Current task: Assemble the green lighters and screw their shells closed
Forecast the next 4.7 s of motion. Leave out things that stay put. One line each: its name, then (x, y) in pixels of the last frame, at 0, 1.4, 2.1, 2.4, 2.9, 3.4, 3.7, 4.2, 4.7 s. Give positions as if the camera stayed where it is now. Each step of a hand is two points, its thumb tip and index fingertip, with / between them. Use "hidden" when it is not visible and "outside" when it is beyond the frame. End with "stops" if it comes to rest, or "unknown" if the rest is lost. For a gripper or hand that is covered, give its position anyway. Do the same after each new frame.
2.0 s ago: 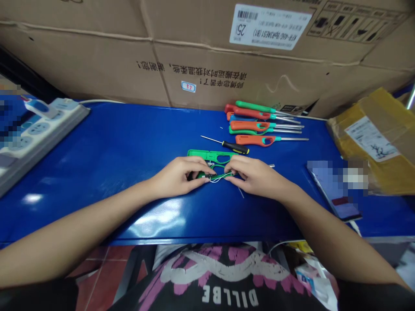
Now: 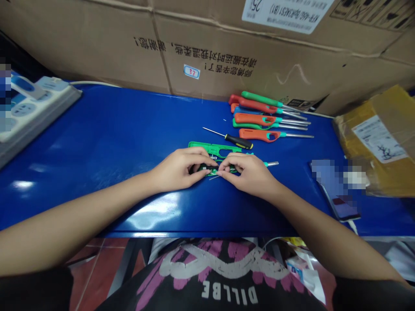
small teal trigger piece: hidden (246, 157) (232, 161) (223, 166) (221, 166) (221, 164) (221, 165) (219, 169) (221, 173)
left hand: (209, 172)/(218, 167) (207, 170)/(214, 166) (212, 174)/(217, 163) (215, 178)/(218, 166) (212, 170)/(215, 165) (203, 171)/(208, 166) (206, 171)/(208, 169) (208, 170)/(206, 170) (208, 179)/(207, 172)
right hand: (221, 172)/(220, 173) (246, 159)/(247, 156) (231, 158)/(234, 155) (225, 165)/(228, 162) (223, 171)/(218, 165) (233, 167)/(228, 169) (232, 169)/(229, 172) (230, 174)/(229, 178) (232, 177)/(231, 182)

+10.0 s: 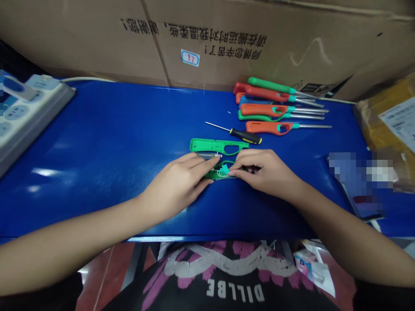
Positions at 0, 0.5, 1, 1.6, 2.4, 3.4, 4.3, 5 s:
open green lighter body with metal nozzle: (220, 173) (224, 172) (224, 166) (224, 165) (226, 167) (224, 168) stops
left hand: (211, 179)/(222, 160) (205, 181)/(226, 168) (203, 176)/(221, 162) (205, 177)/(221, 163) (208, 176)/(225, 165) (215, 176)/(221, 171) (216, 177)/(224, 173) (209, 160)/(213, 156)
right hand: (229, 172)/(231, 176) (255, 180)/(255, 174) (255, 166)/(246, 165) (254, 162)/(246, 165) (244, 166)/(246, 169) (238, 171)/(236, 171) (240, 172)/(239, 173) (234, 174)/(232, 173)

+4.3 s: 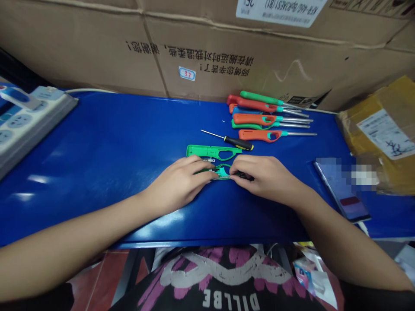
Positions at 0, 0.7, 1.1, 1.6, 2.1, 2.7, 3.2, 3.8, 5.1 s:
clear lighter gas tank: (207, 160) (204, 165) (204, 166) (211, 171) (211, 173) (211, 175) stops
left hand: (211, 182)/(219, 178) (204, 165)/(208, 162) (206, 169)/(204, 165) (214, 172)/(215, 173) (214, 172)/(209, 185) (215, 175)/(209, 186) stops
right hand: (234, 177)/(233, 177) (228, 179)/(227, 178) (228, 180)/(227, 178) (231, 172)/(231, 174) (228, 172)/(227, 175) (228, 173)/(226, 176) (228, 174)/(226, 177) (227, 175)/(226, 178) (226, 177)/(224, 179)

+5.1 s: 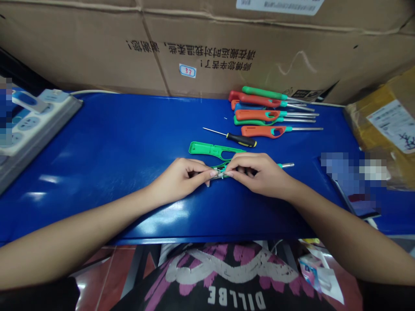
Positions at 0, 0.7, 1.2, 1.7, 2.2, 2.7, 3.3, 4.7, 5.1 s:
left hand: (218, 174)/(214, 186) (217, 174)/(219, 172) (217, 173)/(220, 171) (217, 171)/(220, 170) (216, 169)/(220, 167) (217, 170)/(220, 167) (217, 171)/(221, 169) (219, 173)/(222, 170) (210, 170)/(214, 169)
right hand: (228, 174)/(227, 176) (231, 168)/(229, 170) (228, 167)/(227, 170) (227, 166)/(227, 169) (229, 164)/(228, 165) (230, 163)/(229, 166) (229, 165)/(228, 167) (228, 168)/(228, 172) (227, 170)/(223, 161)

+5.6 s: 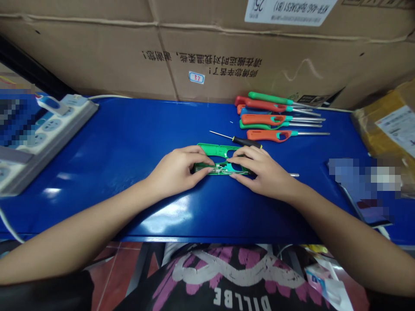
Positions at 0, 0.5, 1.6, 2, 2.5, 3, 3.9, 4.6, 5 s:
open green lighter body with metal nozzle: (224, 169) (226, 167) (225, 165) (224, 165) (225, 165) (227, 164) (230, 164) (233, 164) (236, 165)
green lighter shell half: (221, 150) (224, 147) (226, 143) stops
small teal trigger piece: (229, 168) (232, 165) (231, 162) (230, 161) (234, 161) (236, 162) (239, 164) stops
clear lighter gas tank: (211, 169) (211, 168) (213, 165) (214, 165) (215, 164) (216, 164) (217, 163) stops
left hand: (211, 170)/(216, 167) (211, 172)/(214, 167) (207, 169)/(212, 166) (209, 168)/(213, 165) (215, 170)/(217, 160) (213, 167)/(214, 161) (209, 164)/(212, 160) (212, 164)/(213, 164) (217, 171)/(225, 155)
right hand: (233, 175)/(225, 164) (236, 173)/(228, 161) (235, 177)/(221, 163) (235, 178)/(220, 165) (237, 177)/(225, 165) (239, 176)/(226, 166) (250, 166)/(243, 156) (244, 171)/(240, 160) (266, 173)/(263, 167)

